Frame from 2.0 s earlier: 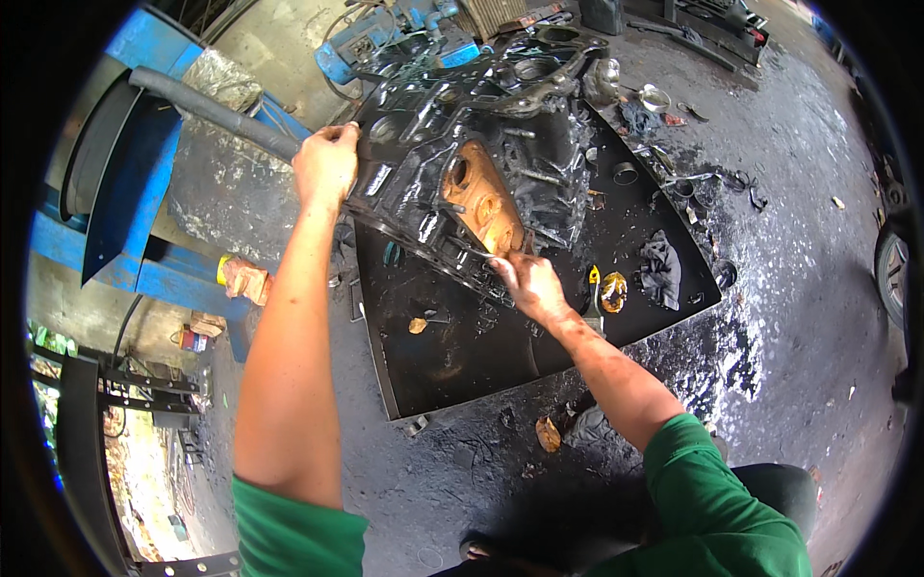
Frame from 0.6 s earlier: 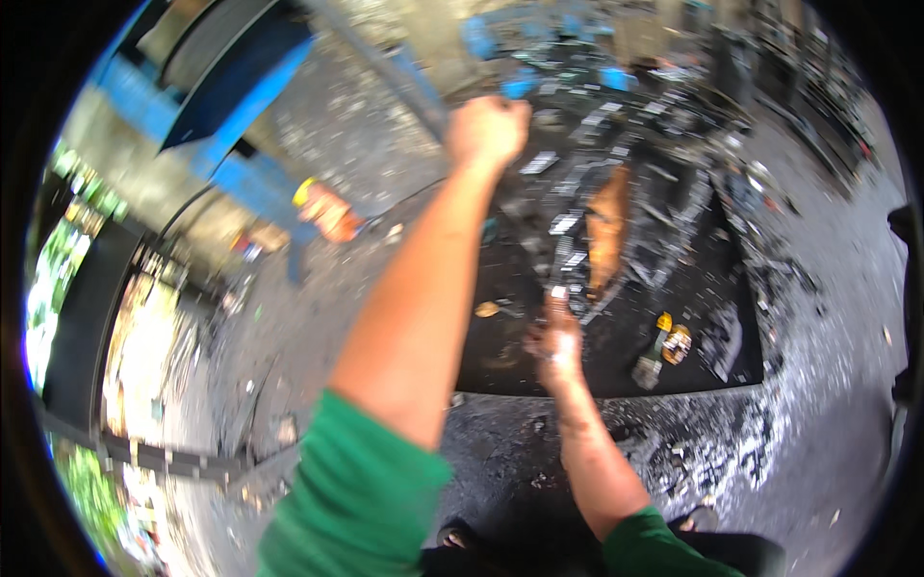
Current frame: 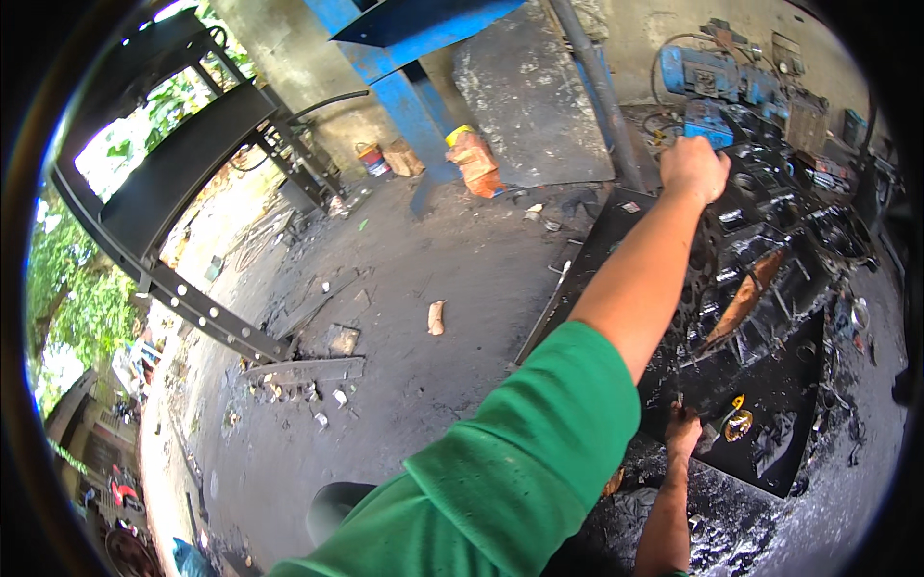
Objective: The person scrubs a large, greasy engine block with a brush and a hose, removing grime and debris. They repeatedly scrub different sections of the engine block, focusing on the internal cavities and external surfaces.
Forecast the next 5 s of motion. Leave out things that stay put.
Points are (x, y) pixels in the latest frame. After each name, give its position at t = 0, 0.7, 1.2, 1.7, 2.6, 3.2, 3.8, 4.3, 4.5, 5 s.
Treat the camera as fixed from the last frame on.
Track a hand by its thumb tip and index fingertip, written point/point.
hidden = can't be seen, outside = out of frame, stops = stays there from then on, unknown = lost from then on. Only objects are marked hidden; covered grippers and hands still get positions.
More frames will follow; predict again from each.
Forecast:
small thin-handled scrubbing brush: (680, 401) hidden hidden hidden hidden hidden hidden hidden (659, 391) (681, 369)
left hand: (724, 159)/(703, 162) (726, 160)/(705, 163) (725, 159)/(704, 162) (724, 158)/(706, 162) (723, 159)/(705, 164) (724, 160)/(706, 165) (725, 161)/(705, 163) (720, 161)/(698, 164) (713, 149)/(689, 144) (710, 146)/(686, 139)
right hand: (677, 402)/(681, 414) (662, 408)/(669, 413) (661, 411)/(671, 415) (661, 412)/(669, 416) (660, 412)/(668, 416) (660, 411)/(667, 415) (659, 411)/(668, 415) (656, 410)/(661, 418) (660, 405)/(659, 420) (687, 385)/(678, 396)

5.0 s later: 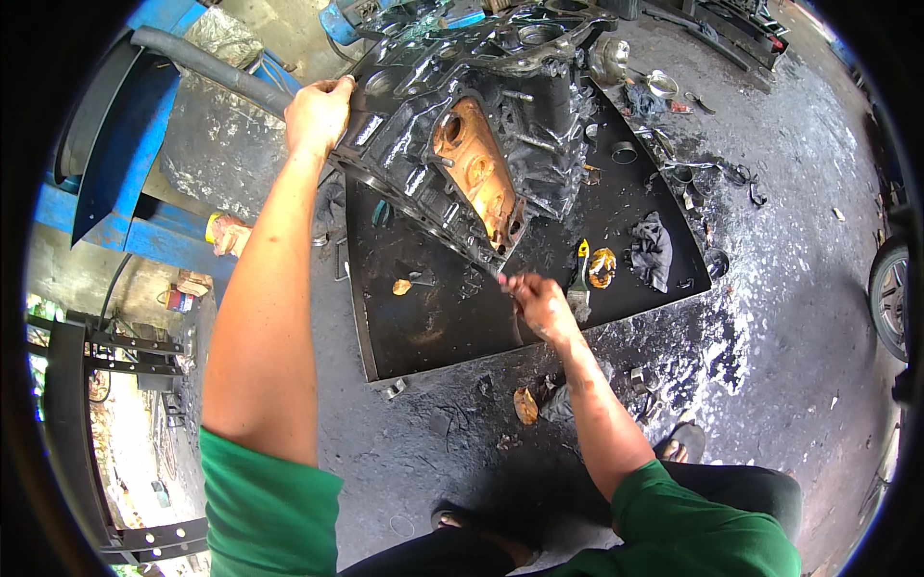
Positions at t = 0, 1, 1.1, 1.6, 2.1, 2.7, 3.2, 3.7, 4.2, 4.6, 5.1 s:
small thin-handled scrubbing brush: (494, 274) (448, 210) (450, 208) (475, 208) (446, 181) (427, 200) (407, 182) (435, 159) (469, 160) (470, 157) (450, 141)
left hand: (350, 76)/(334, 88) (351, 81)/(341, 90) (351, 80)/(339, 89) (351, 80)/(338, 89) (353, 79)/(340, 87) (351, 78)/(340, 87) (351, 80)/(340, 88) (360, 83)/(349, 93) (374, 81)/(364, 91) stops
right hand: (510, 284)/(515, 296) (465, 232)/(475, 249) (460, 236)/(473, 250) (484, 222)/(488, 221) (467, 202)/(476, 201) (444, 219)/(458, 233) (407, 208)/(405, 246) (435, 198)/(444, 232) (460, 184)/(470, 225) (455, 178)/(444, 220) (457, 135)/(428, 163)

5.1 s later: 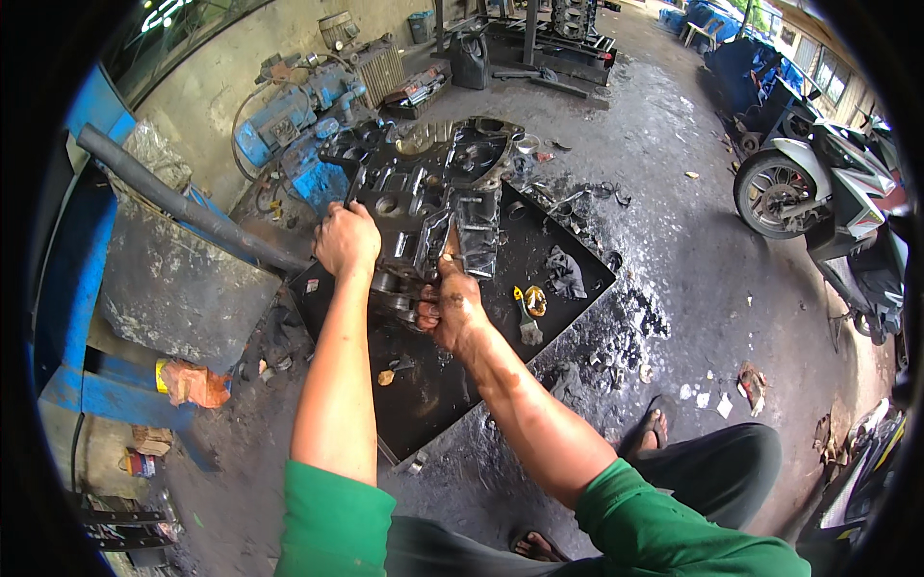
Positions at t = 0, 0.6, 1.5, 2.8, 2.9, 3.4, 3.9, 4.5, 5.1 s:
small thin-handled scrubbing brush: (446, 242) (445, 225) (435, 205) (418, 202) (438, 209) (532, 317) (522, 195) (473, 175) (502, 171)
right hand: (449, 238)/(435, 261) (446, 228)/(441, 254) (425, 209)/(429, 217) (422, 210)/(409, 219) (441, 215)/(436, 233) (535, 313)/(540, 310) (535, 207)/(530, 190) (484, 187)/(487, 170) (510, 189)/(513, 164)

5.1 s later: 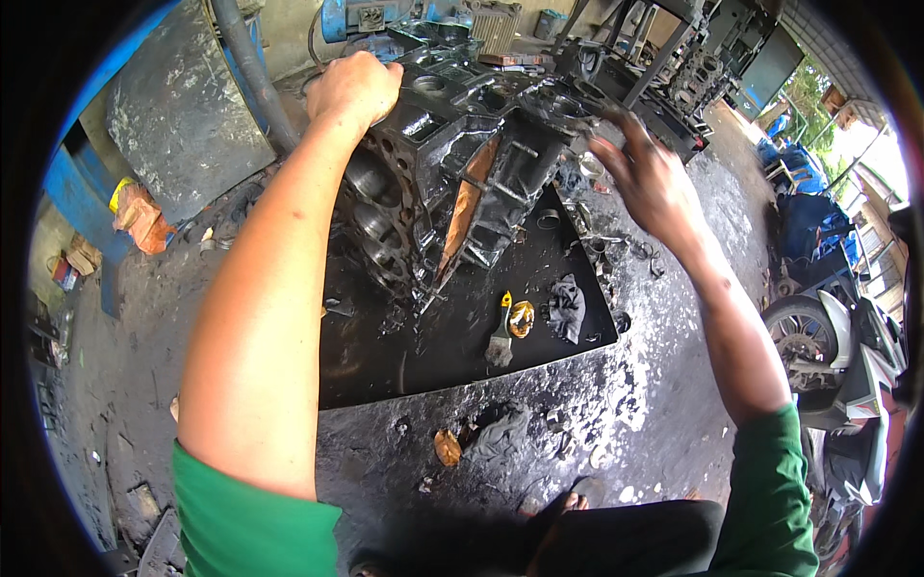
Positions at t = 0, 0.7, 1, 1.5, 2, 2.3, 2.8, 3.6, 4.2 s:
small thin-handled scrubbing brush: (589, 127) (445, 346) (439, 346) (417, 222) (412, 280) (418, 288) (400, 276) (425, 288) (434, 299)
left hand: (393, 67)/(367, 74) (386, 66)/(361, 70) (381, 66)/(356, 68) (378, 68)/(356, 69) (374, 63)/(351, 65) (371, 62)/(346, 62) (362, 61)/(337, 63) (362, 55)/(339, 55) (370, 56)/(344, 57)
right hand: (589, 149)/(603, 129) (452, 345)/(460, 343) (448, 342)/(457, 340) (428, 246)/(428, 266) (417, 274)/(412, 292) (424, 289)/(420, 302) (403, 297)/(387, 326) (432, 300)/(440, 311) (439, 308)/(443, 324)

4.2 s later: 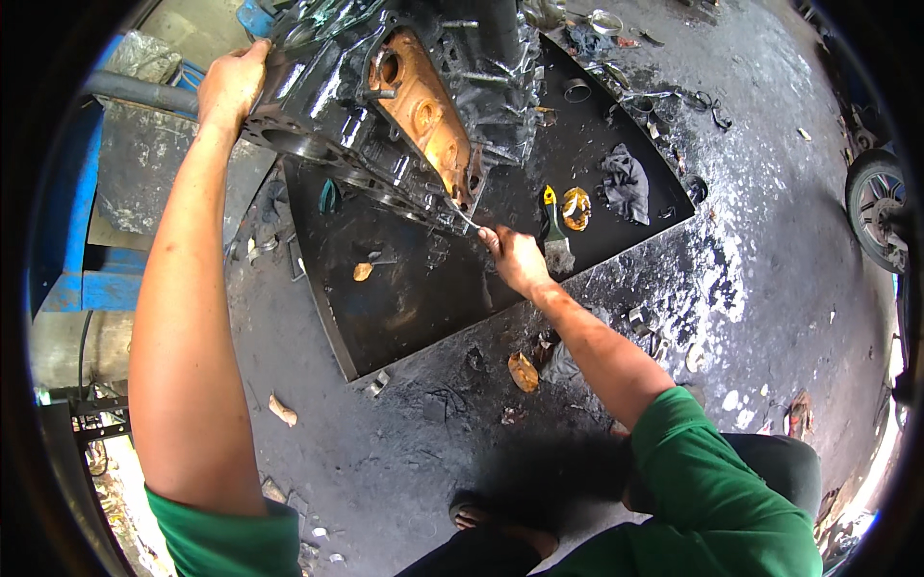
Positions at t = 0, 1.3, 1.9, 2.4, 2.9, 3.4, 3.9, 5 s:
small thin-handled scrubbing brush: (466, 218) (401, 226) (498, 262) (498, 247) (472, 187) (468, 205) (468, 182) (476, 207)
left hand: (263, 42)/(251, 54) (249, 53)/(241, 64) (250, 49)/(243, 59) (253, 46)/(246, 60) (270, 37)/(257, 56) (279, 23)/(260, 47) (272, 32)/(267, 43) (279, 22)/(263, 42)
right hand: (472, 227)/(486, 240) (411, 224)/(396, 260) (496, 261)/(513, 271) (507, 249)/(514, 247) (478, 184)/(493, 182) (479, 196)/(495, 190) (475, 182)/(495, 175) (489, 203)/(505, 199)

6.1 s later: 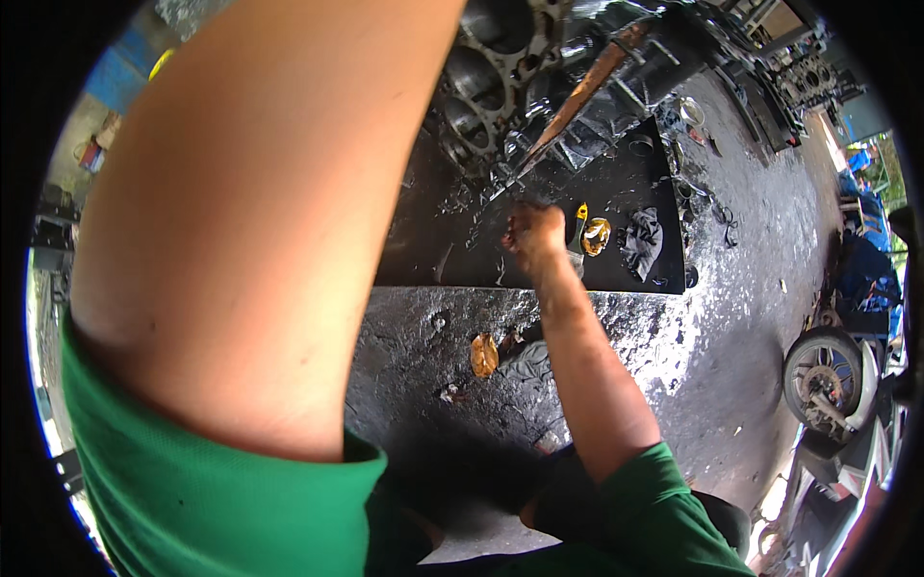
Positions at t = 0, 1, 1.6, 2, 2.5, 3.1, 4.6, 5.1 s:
small thin-handled scrubbing brush: (515, 209) (471, 190) (466, 167) (464, 177) (464, 182) (488, 229) (528, 150) (536, 143)
right hand: (507, 208)/(505, 201) (452, 198)/(455, 196) (446, 180)/(449, 179) (449, 196)/(460, 182) (442, 226)/(460, 207) (491, 206)/(488, 212) (520, 181)/(520, 179) (522, 182)/(517, 172)

